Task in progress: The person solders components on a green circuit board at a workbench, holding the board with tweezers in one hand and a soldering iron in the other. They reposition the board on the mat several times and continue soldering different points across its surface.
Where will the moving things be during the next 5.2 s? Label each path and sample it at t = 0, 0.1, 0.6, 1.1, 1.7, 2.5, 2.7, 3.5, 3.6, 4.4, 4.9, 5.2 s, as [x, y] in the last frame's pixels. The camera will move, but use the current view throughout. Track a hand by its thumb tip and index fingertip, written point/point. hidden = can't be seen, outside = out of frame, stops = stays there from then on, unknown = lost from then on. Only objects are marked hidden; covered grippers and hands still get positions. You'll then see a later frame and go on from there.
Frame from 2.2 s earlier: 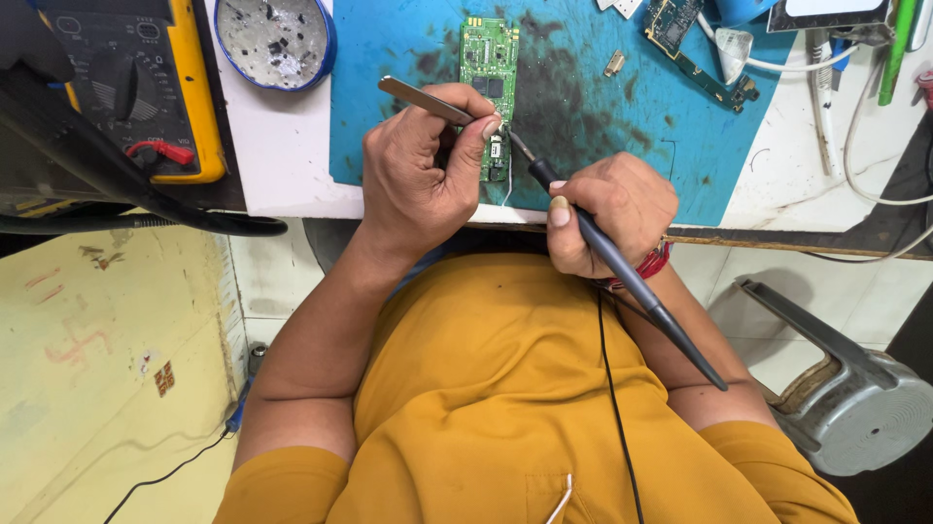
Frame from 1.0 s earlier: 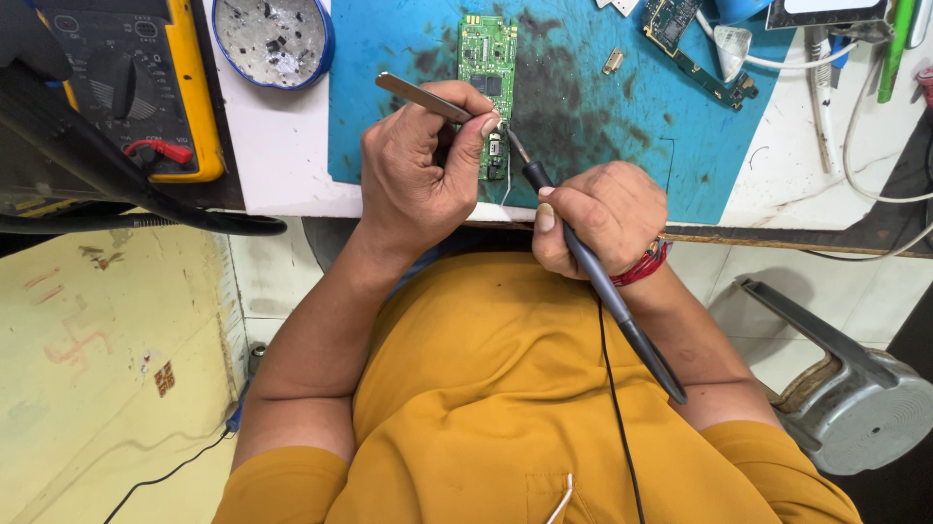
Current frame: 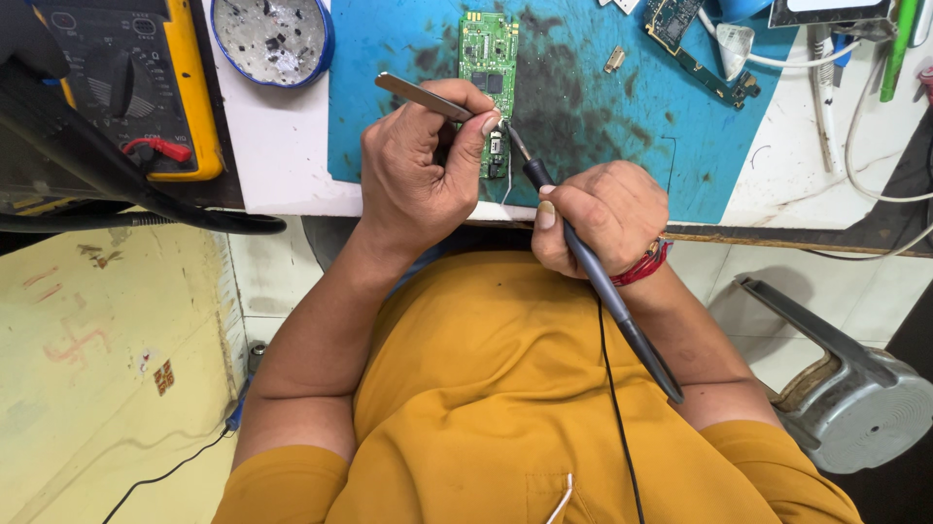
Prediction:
metal tweezers: [437, 103] [439, 108] [437, 115] [440, 127] [445, 128] [439, 109] [438, 100] [537, 193] [545, 193] [593, 216] [601, 208] [596, 209]
soldering iron: [588, 261] [590, 264] [587, 267] [590, 273] [597, 274] [672, 226] [698, 219] [764, 319] [824, 288] [842, 281] [782, 331] [770, 331]
left hand: [492, 113]/[480, 114] [494, 117]/[483, 117] [488, 123]/[479, 123] [492, 135]/[481, 136] [497, 137]/[485, 137] [491, 117]/[480, 117] [491, 110]/[480, 110] [576, 198]/[570, 196] [595, 204]/[588, 205] [635, 218]/[627, 215] [648, 211]/[638, 208] [645, 210]/[634, 208]
right hand: [549, 194]/[556, 193] [552, 196]/[558, 194] [549, 202]/[554, 201] [553, 209]/[558, 208] [560, 212]/[566, 212] [641, 175]/[651, 166] [674, 172]/[677, 164] [736, 257]/[738, 267] [780, 245]/[760, 254] [805, 252]/[802, 235] [716, 268]/[727, 265] [704, 264]/[717, 265]

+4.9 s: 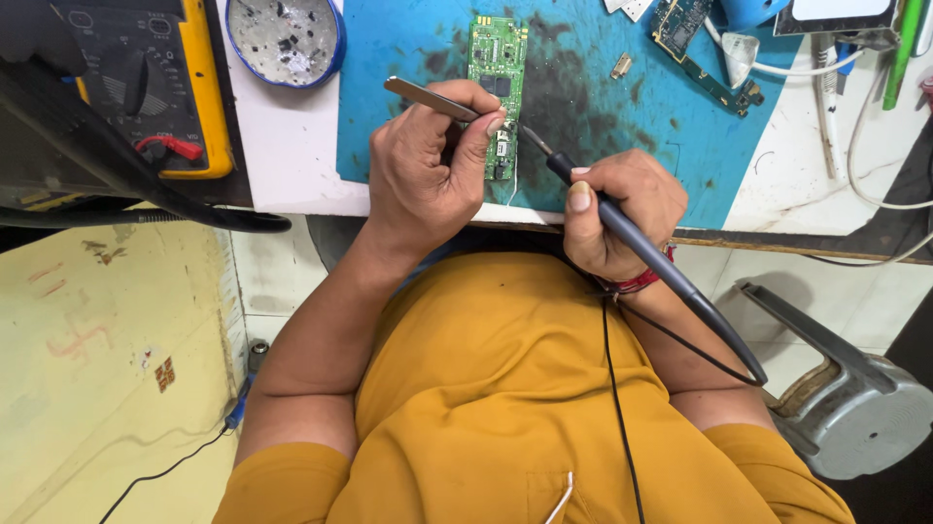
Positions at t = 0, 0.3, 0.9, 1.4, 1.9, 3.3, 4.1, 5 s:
metal tweezers: [445, 106] [439, 108] [439, 105] [439, 97] [430, 99] [410, 87] [413, 87] [404, 80]
soldering iron: [636, 240] [623, 240] [620, 235] [622, 232] [615, 237] [595, 234] [591, 226] [587, 226]
left hand: [493, 111]/[481, 107] [489, 109]/[477, 106] [490, 113]/[481, 110] [491, 102]/[479, 99] [483, 104]/[472, 101] [465, 93]/[453, 89] [470, 91]/[458, 84] [458, 84]/[446, 81]
right hand: [573, 178]/[584, 175] [561, 174]/[573, 174] [564, 174]/[575, 177] [562, 166]/[573, 170] [554, 171]/[567, 175] [540, 164]/[553, 165] [535, 158]/[548, 156] [530, 156]/[541, 155]

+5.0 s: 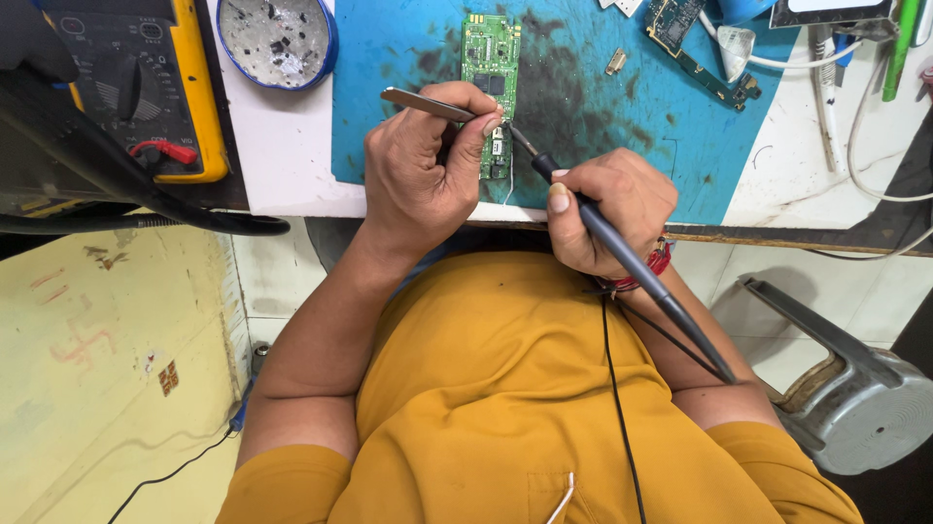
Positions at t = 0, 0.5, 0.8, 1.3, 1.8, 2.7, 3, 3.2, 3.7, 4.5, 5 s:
metal tweezers: [442, 109] [438, 110] [439, 111] [436, 114] [430, 110] [434, 118] [431, 114] [430, 115] [429, 114] [425, 113] [422, 110]

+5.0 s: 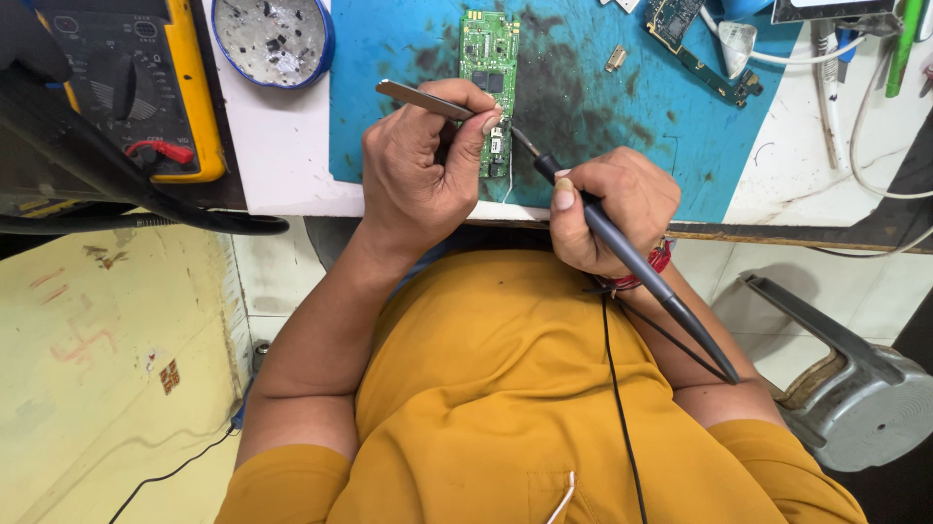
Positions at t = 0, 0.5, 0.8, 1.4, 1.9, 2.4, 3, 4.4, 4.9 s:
metal tweezers: [439, 105] [436, 103] [433, 103] [427, 100] [426, 100] [428, 102] [424, 99] [423, 100] [359, 113]
soldering iron: [617, 243] [615, 241] [611, 241] [610, 237] [609, 237] [610, 237] [606, 237] [607, 234] [589, 201]
left hand: [493, 108]/[481, 105] [488, 106]/[479, 103] [487, 107]/[478, 104] [483, 104]/[470, 101] [481, 106]/[472, 102] [482, 105]/[473, 99] [480, 106]/[470, 99] [477, 102]/[467, 99] [432, 111]/[416, 88]
right hand: [564, 177]/[574, 180] [562, 175]/[573, 179] [561, 174]/[571, 178] [557, 171]/[568, 175] [555, 167]/[566, 175] [556, 169]/[568, 174] [554, 168]/[566, 173] [554, 165]/[566, 170] [551, 149]/[557, 128]

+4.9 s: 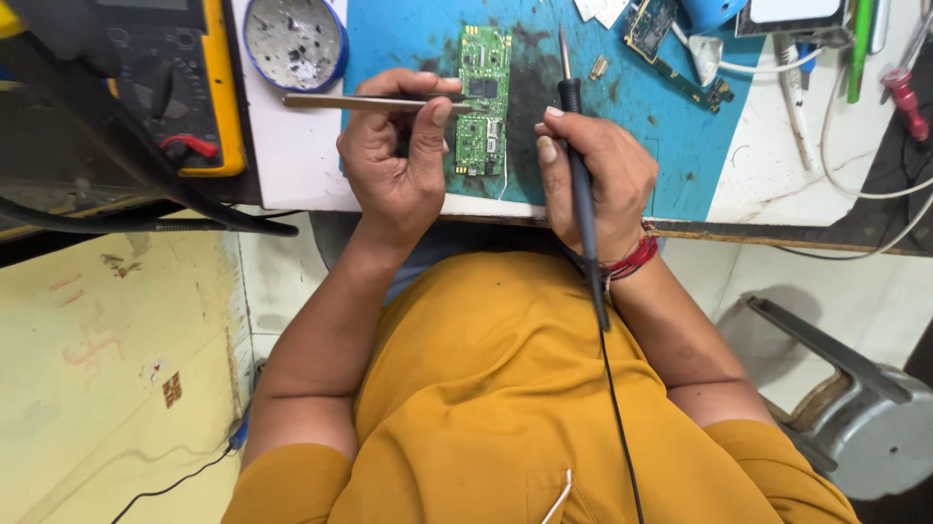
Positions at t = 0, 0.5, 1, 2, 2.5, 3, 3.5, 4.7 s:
green circuit board: [483, 100] [483, 100] [464, 113] [460, 76] stops
metal tweezers: [385, 103] [366, 171] [375, 156] [419, 92] [419, 91] [417, 90] [414, 90] [408, 83]
soldering iron: [582, 182] [544, 173] [537, 155] [643, 170] [639, 171] [629, 177] [637, 167] [643, 172]
left hand: [446, 102]/[433, 83] [411, 158]/[397, 139] [430, 146]/[418, 129] [468, 87]/[466, 80] [468, 85]/[463, 78] [468, 84]/[463, 77] [465, 84]/[463, 81] [463, 77]/[457, 70]
right hand: [548, 138]/[552, 117] [482, 177]/[526, 109] [518, 157]/[510, 90] [559, 120]/[574, 120] [553, 123]/[563, 120] [548, 123]/[559, 123] [553, 122]/[560, 125] [562, 117]/[569, 120]

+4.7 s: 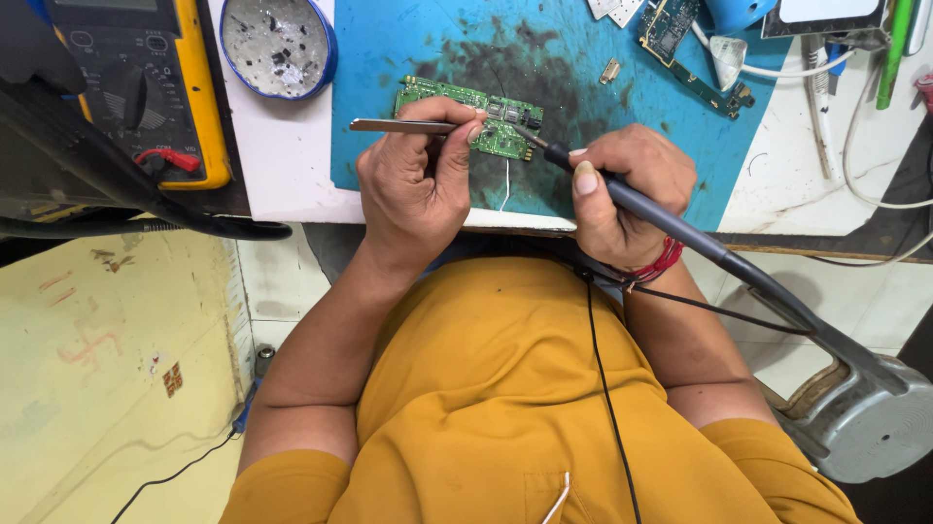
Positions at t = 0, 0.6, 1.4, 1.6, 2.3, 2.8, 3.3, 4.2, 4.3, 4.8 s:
green circuit board: [469, 118] [469, 118] [469, 118] [469, 118] [469, 118] [477, 131] [478, 154] [486, 159] [486, 159] [486, 152]
metal tweezers: [418, 127] [420, 126] [422, 130] [423, 131] [400, 142] [413, 125] [380, 181] [383, 212] [381, 221] [309, 229]
soldering iron: [665, 220] [658, 220] [657, 223] [659, 221] [636, 211] [565, 209] [629, 184] [762, 102] [753, 104] [532, 192]
left hand: [476, 119]/[470, 113] [477, 121]/[471, 114] [477, 124]/[474, 117] [479, 124]/[476, 121] [463, 129]/[456, 113] [451, 119]/[451, 109] [430, 178]/[426, 158] [425, 194]/[412, 177] [430, 195]/[414, 174] [374, 179]/[351, 160]
right hand: [580, 161]/[587, 161] [572, 159]/[584, 164] [571, 165]/[583, 166] [575, 163]/[587, 168] [583, 158]/[589, 135] [528, 170]/[535, 147] [590, 131]/[617, 102] [760, 57]/[720, 44] [777, 77]/[725, 75] [494, 185]/[506, 134]

